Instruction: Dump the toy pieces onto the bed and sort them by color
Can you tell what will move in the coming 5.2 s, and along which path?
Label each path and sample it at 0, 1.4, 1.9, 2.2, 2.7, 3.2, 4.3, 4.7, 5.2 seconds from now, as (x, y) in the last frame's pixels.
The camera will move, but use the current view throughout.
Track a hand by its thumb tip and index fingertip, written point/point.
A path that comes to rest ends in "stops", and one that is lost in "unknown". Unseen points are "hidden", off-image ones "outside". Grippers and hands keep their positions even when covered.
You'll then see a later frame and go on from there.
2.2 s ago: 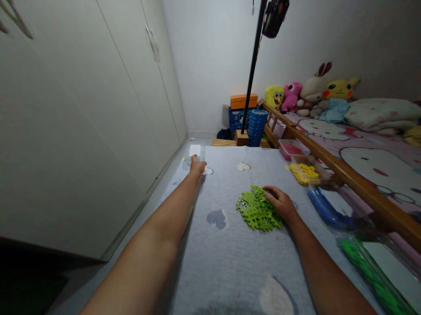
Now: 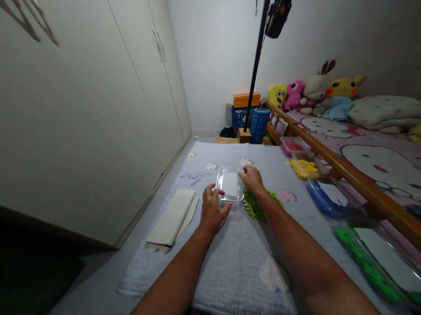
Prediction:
left hand: (228, 203)/(224, 196) (237, 214)/(227, 190) (237, 212)/(227, 191) (237, 210)/(226, 190) (238, 212)/(225, 191) (238, 211)/(226, 191) stops

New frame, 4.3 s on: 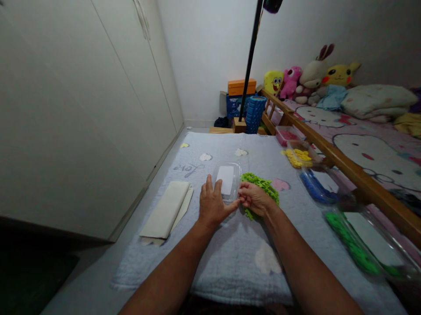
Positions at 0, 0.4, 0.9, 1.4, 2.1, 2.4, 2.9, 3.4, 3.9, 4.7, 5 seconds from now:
clear lid with white label: (226, 179) (225, 180) (227, 180) (227, 179) (203, 165) (200, 169) (202, 173) (203, 169) stops
left hand: (237, 200)/(221, 182) (237, 199)/(221, 182) (237, 200)/(222, 183) (238, 199)/(222, 181) (204, 176)/(207, 179) (201, 175)/(192, 173) (205, 185)/(188, 172) (208, 190)/(209, 184) (211, 185)/(213, 184) (208, 186)/(214, 184) (207, 184)/(213, 179)
right hand: (237, 194)/(240, 188) (238, 194)/(240, 187) (240, 187)/(240, 176) (239, 191)/(237, 174) (238, 188)/(236, 179) (230, 196)/(233, 186) (231, 196)/(234, 191) (233, 195)/(236, 195) (249, 181)/(248, 183) (254, 184)/(249, 182) (243, 184)/(240, 184)

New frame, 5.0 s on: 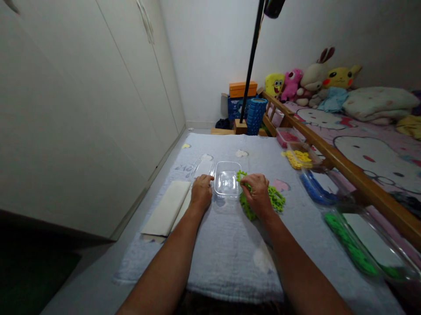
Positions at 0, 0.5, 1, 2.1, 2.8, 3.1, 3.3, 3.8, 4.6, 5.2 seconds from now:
green open-frame toy piece: (241, 176) (233, 181) (226, 193) (226, 193) (226, 193) (226, 193) (226, 193) hidden hidden hidden
green solid square toy piece: hidden hidden hidden hidden (253, 189) (237, 187) (229, 186) (224, 194) (228, 194) (228, 194)
left hand: (207, 184)/(214, 180) (218, 184)/(215, 176) (215, 187)/(216, 177) (214, 184)/(212, 178) (213, 186)/(212, 179) (214, 186)/(213, 179) (214, 187)/(213, 179) (213, 187)/(214, 179) (214, 187)/(213, 179) (214, 183)/(213, 178)
right hand: (243, 184)/(240, 184) (234, 188)/(232, 190) (240, 185)/(236, 186) (250, 189)/(248, 187) (252, 184)/(255, 185) (236, 180)/(236, 182) (228, 180)/(226, 181) (227, 190)/(221, 194) (254, 187)/(252, 182) (251, 179)/(249, 178)

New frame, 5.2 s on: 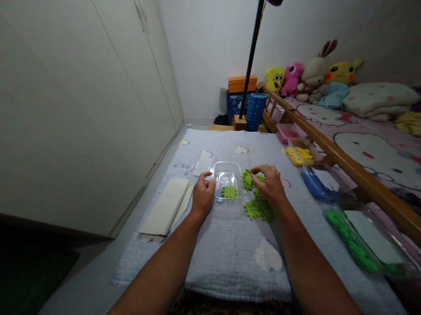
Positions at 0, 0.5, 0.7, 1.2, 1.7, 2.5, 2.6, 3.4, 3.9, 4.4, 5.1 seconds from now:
green open-frame toy piece: (258, 178) (229, 192) (229, 192) (229, 192) (229, 192) hidden hidden hidden hidden hidden hidden
green perforated toy piece: hidden hidden hidden (260, 180) (250, 174) (228, 192) (228, 192) (228, 192) hidden hidden hidden
green solid square toy piece: hidden hidden hidden hidden hidden hidden (259, 182) (233, 185) (231, 192) stops
green perforated toy piece: hidden hidden (247, 181) (247, 181) (247, 181) (247, 181) (247, 181) (247, 181) (247, 181) (247, 176) (230, 178)
right hand: (252, 176)/(250, 175) (236, 183)/(232, 182) (254, 175)/(250, 173) (258, 184)/(260, 176) (249, 180)/(249, 170) (255, 177)/(254, 174) (252, 182)/(252, 174) (234, 191)/(233, 182) (246, 178)/(244, 176) (249, 181)/(246, 173) (231, 181)/(229, 176)

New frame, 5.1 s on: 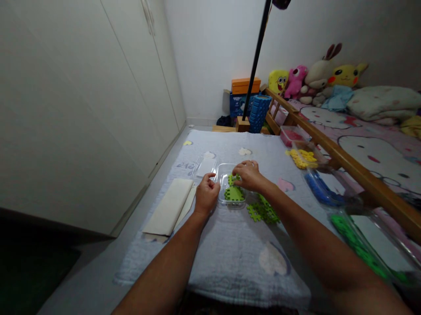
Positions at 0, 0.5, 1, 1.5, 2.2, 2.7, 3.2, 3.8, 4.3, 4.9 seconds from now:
green perforated toy piece: hidden hidden hidden hidden hidden hidden (270, 187) (271, 182) (235, 177) (234, 181)
right hand: (235, 182)/(233, 177) (268, 181)/(266, 177) (236, 182)/(226, 184) (235, 179)/(229, 181) (271, 191)/(269, 185) (269, 194)/(265, 184) (266, 192)/(265, 181) (266, 189)/(266, 175) (234, 181)/(233, 175) (260, 180)/(259, 176)

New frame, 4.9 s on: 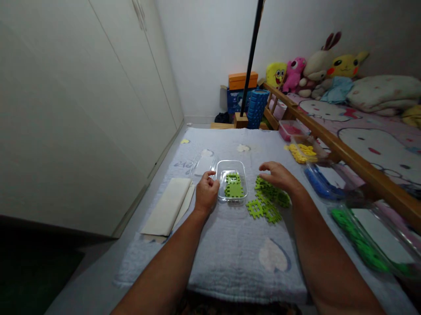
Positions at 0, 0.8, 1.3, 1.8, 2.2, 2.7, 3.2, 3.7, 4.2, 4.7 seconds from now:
green solid square toy piece: hidden hidden hidden (261, 180) (252, 170) (234, 179) stops
small green toothed toy piece: hidden hidden hidden hidden hidden hidden (262, 171) (258, 165) (227, 166) (227, 170)
right hand: (259, 176)/(257, 172) (262, 186)/(259, 177) (262, 176)/(265, 168) (260, 185)/(259, 176) (247, 175)/(249, 165) (234, 175)/(235, 168) (267, 171)/(264, 167) (262, 164)/(259, 164) (230, 162)/(229, 162) (243, 162)/(241, 159)

